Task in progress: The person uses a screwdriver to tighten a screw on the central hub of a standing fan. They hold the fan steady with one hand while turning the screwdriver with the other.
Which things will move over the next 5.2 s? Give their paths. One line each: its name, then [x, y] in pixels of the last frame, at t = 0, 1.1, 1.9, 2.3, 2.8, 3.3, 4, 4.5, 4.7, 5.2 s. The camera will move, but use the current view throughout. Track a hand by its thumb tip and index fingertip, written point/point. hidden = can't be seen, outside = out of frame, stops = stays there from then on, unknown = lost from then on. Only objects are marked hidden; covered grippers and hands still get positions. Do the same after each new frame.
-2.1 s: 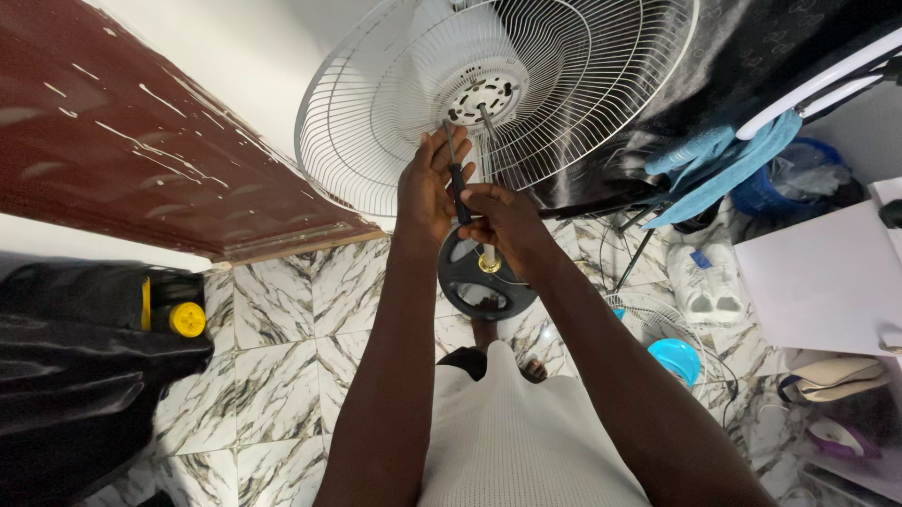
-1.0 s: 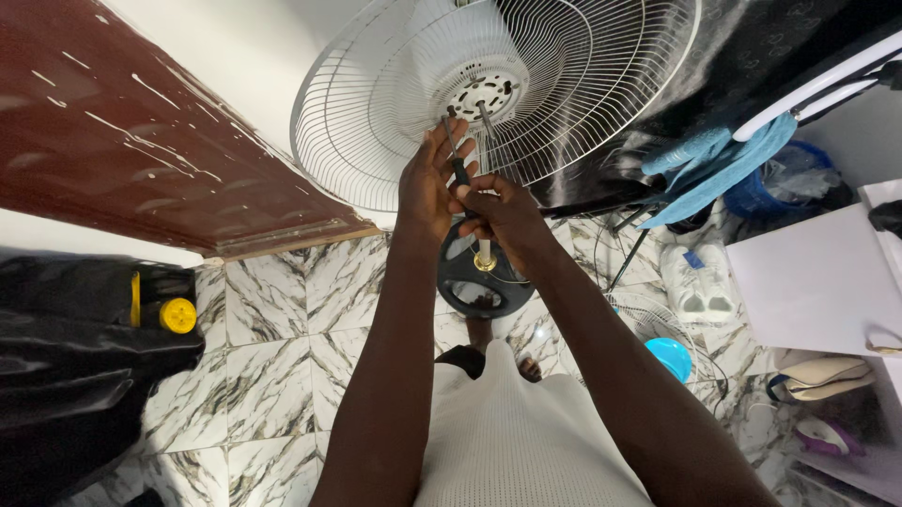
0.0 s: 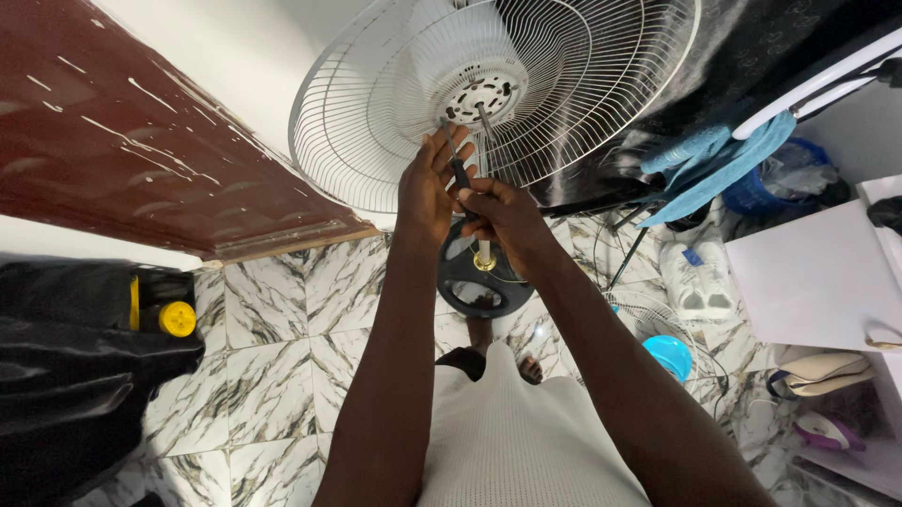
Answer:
black-handled screwdriver: [459, 170] [457, 171] [455, 171] [456, 171] [457, 170] [456, 173] [460, 173] [467, 175] [470, 173] [479, 173]

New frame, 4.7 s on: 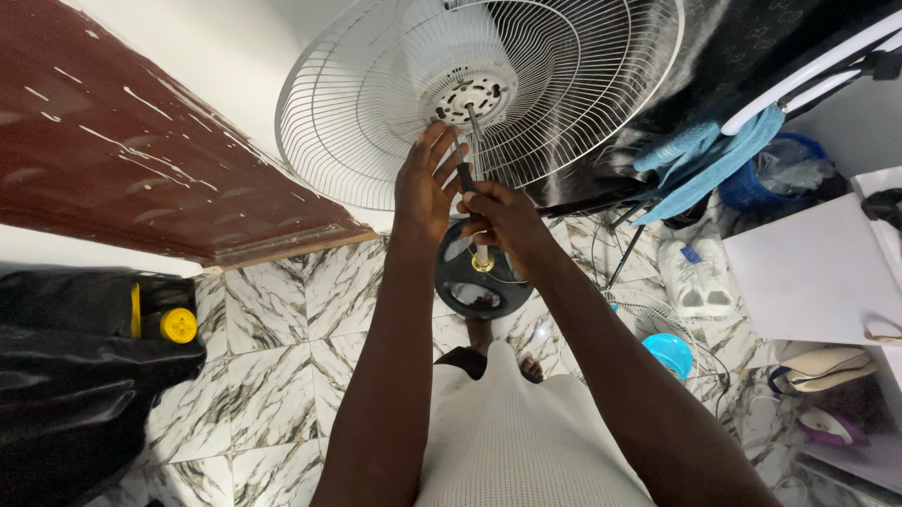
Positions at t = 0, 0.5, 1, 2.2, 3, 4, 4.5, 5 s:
black-handled screwdriver: [464, 173] [473, 173] [479, 172] stops
left hand: [419, 140]/[441, 124] [429, 137]/[435, 130] [431, 140]/[449, 131] [430, 138]/[444, 138] [440, 137]/[461, 133] stops
right hand: [469, 196]/[461, 198] [478, 196]/[468, 199] [483, 190]/[475, 195] [477, 190]/[474, 192] [473, 195]/[481, 189] [478, 204]/[471, 201] [475, 208]/[479, 193] [479, 215]/[482, 195]

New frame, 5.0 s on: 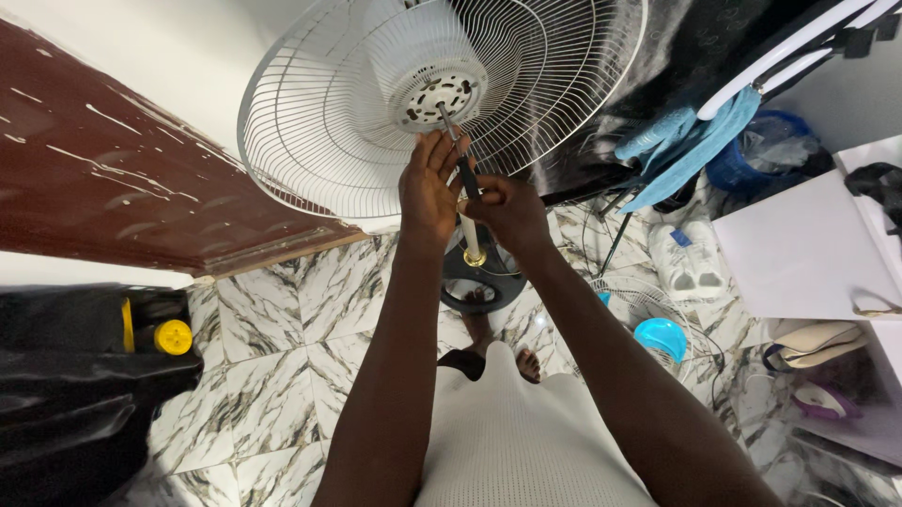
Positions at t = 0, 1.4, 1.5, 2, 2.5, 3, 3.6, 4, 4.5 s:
right hand: [466, 211]/[468, 190] [475, 192]/[485, 178] [477, 193]/[486, 179] [483, 185]/[478, 179] [476, 189]/[473, 190] [481, 191]/[483, 182] [486, 185]/[480, 187] [484, 183]/[481, 180] [480, 191]/[485, 183]

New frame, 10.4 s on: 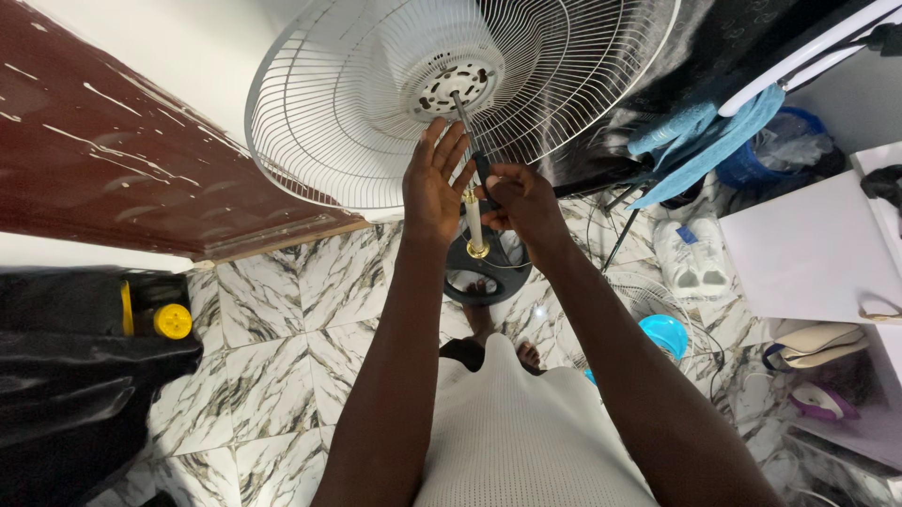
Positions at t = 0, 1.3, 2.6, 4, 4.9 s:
black-handled screwdriver: [481, 162] [483, 161] [503, 143] [504, 127] [505, 124]
left hand: [423, 136]/[442, 119] [432, 136]/[455, 120] [437, 129]/[455, 115] [439, 111]/[461, 101] [456, 116]/[461, 104]
right hand: [493, 180]/[493, 172] [486, 185]/[487, 177] [506, 168]/[510, 161] [511, 146]/[510, 139] [510, 142]/[512, 135]

